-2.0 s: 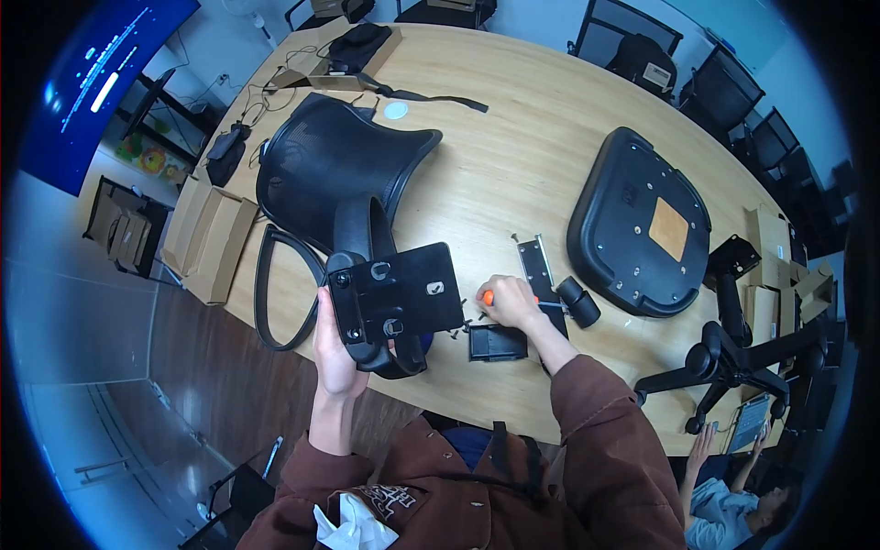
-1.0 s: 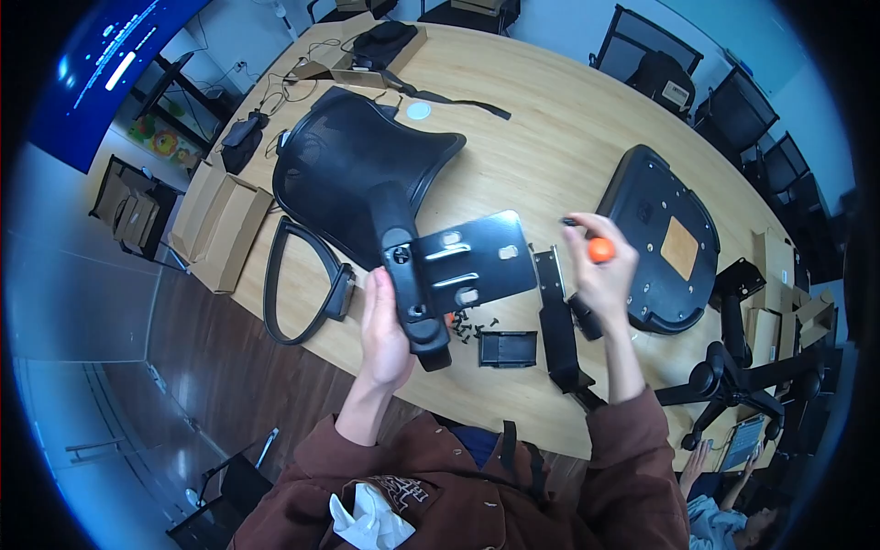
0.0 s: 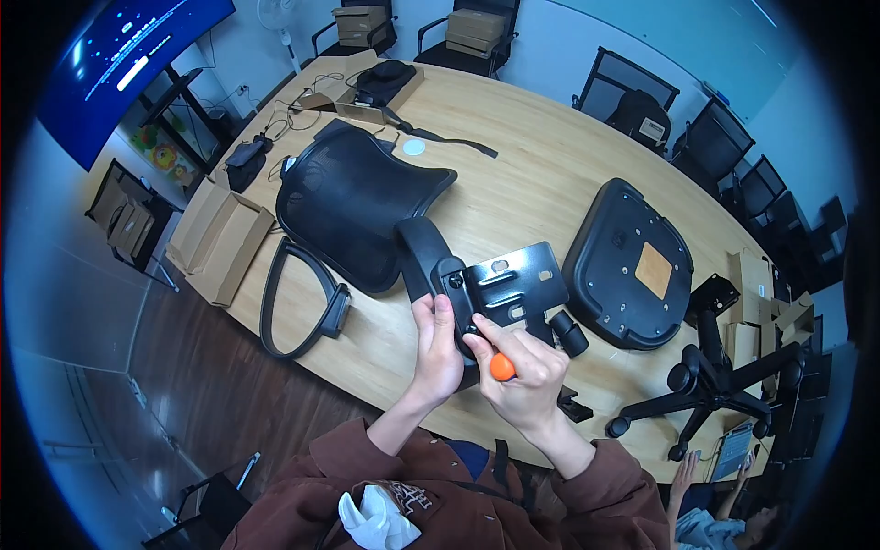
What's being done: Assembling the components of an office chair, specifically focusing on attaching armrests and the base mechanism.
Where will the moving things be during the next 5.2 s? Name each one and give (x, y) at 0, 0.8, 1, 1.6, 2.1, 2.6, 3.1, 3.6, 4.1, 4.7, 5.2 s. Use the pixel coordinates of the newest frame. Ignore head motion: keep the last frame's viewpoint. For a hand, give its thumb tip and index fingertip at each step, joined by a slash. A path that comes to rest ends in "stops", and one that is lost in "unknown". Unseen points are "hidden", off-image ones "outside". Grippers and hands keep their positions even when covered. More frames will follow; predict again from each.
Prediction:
black armrest with metal mounting plate: (467, 293) (474, 301) (472, 301) (488, 321) (490, 319) (489, 317) (489, 316) (491, 324) (483, 323) (489, 323) (497, 328)
large orange and blue screwdriver: (502, 367) (503, 361) (538, 348) (552, 353) (556, 351) (534, 326) (545, 325) (557, 331) (529, 323) (551, 328) (580, 312)
left hand: (433, 298)/(447, 296) (440, 303)/(455, 304) (436, 297)/(455, 300) (475, 309)/(472, 311) (476, 308)/(475, 309) (477, 306)/(477, 308) (477, 306)/(480, 308) (459, 301)/(489, 309) (460, 299)/(495, 309) (469, 304)/(492, 309) (472, 306)/(499, 313)
right hand: (473, 342)/(480, 322) (471, 347)/(493, 338) (486, 338)/(523, 325) (665, 322)/(606, 339) (612, 338)/(569, 338) (518, 338)/(557, 261) (519, 349)/(563, 236) (545, 357)/(555, 269) (567, 322)/(534, 263) (623, 320)/(523, 248) (540, 320)/(588, 245)

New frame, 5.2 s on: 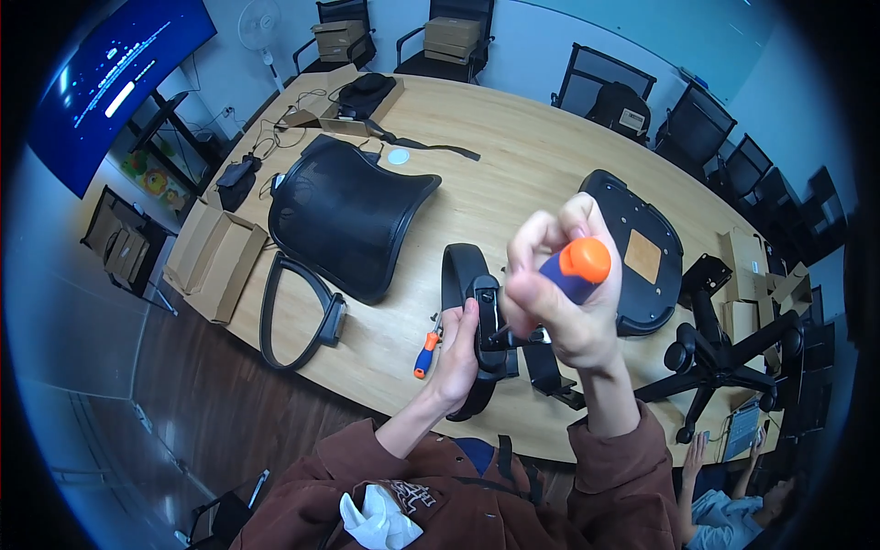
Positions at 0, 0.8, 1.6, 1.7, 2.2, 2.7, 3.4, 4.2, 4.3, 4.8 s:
large orange and blue screwdriver: (553, 283) (528, 290) (551, 315) (537, 312) (536, 289) (530, 292) (548, 295) (537, 296) (529, 293) (532, 283)
left hand: (461, 300)/(488, 306) (465, 301)/(478, 310) (470, 302)/(480, 309) (468, 298)/(477, 306) (460, 293)/(472, 303) (464, 295)/(470, 304) (467, 295)/(476, 306) stops
right hand: (513, 291)/(556, 222) (584, 275)/(530, 237) (605, 329)/(554, 276) (597, 315)/(529, 271) (576, 293)/(551, 233) (507, 309)/(549, 236) (610, 309)/(573, 194) (642, 269)/(546, 220) (605, 269)/(522, 241) (566, 274)/(537, 211)

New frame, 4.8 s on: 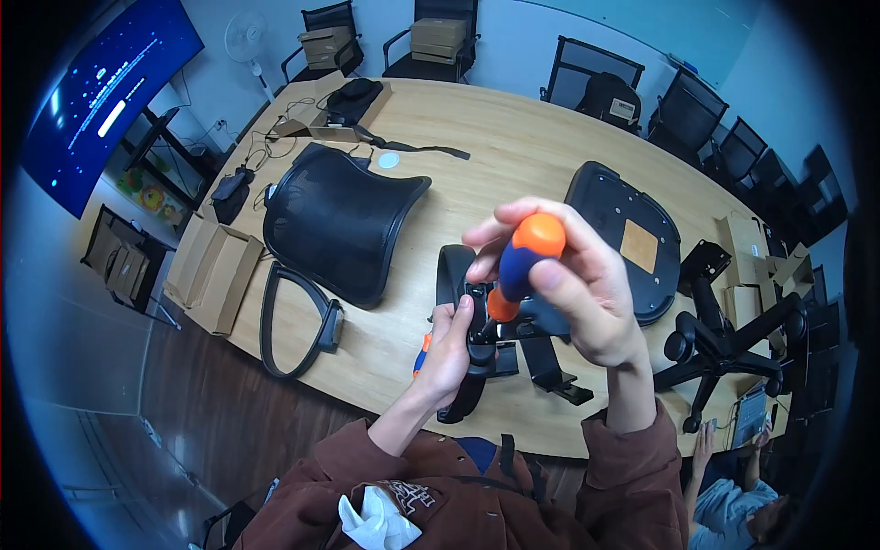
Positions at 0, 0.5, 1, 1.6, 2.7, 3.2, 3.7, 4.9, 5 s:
black armrest with metal mounting plate: (478, 316) (481, 314) (485, 314) (487, 318) (477, 316) (481, 319) (486, 318) (485, 339) (483, 339)
large orange and blue screwdriver: (512, 280) (528, 281) (544, 284) (523, 283) (526, 281) (522, 287) (528, 280) (539, 299) (538, 304)
left hand: (459, 293)/(476, 307) (462, 294)/(476, 308) (465, 292)/(477, 309) (471, 296)/(487, 306) (459, 292)/(469, 308) (464, 296)/(472, 311) (469, 300)/(473, 314) stops
right hand: (546, 270)/(514, 206) (569, 270)/(534, 198) (577, 247)/(534, 195) (503, 308)/(521, 225) (532, 267)/(527, 232) (574, 270)/(531, 206) (516, 284)/(541, 209) (474, 274)/(496, 312) (481, 276)/(497, 306)

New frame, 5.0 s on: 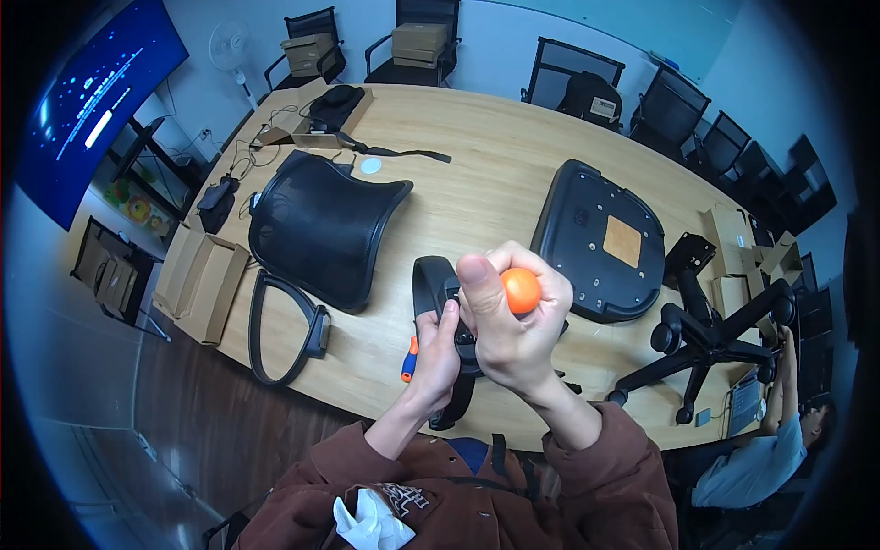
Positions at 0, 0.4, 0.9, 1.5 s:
black armrest with metal mounting plate: (466, 337) (455, 319) (457, 315) (474, 323)
large orange and blue screwdriver: (512, 294) (480, 307) (495, 283) (521, 294)
right hand: (454, 269)/(472, 299) (509, 331)/(482, 276) (480, 284)/(501, 245) (496, 316)/(507, 314)

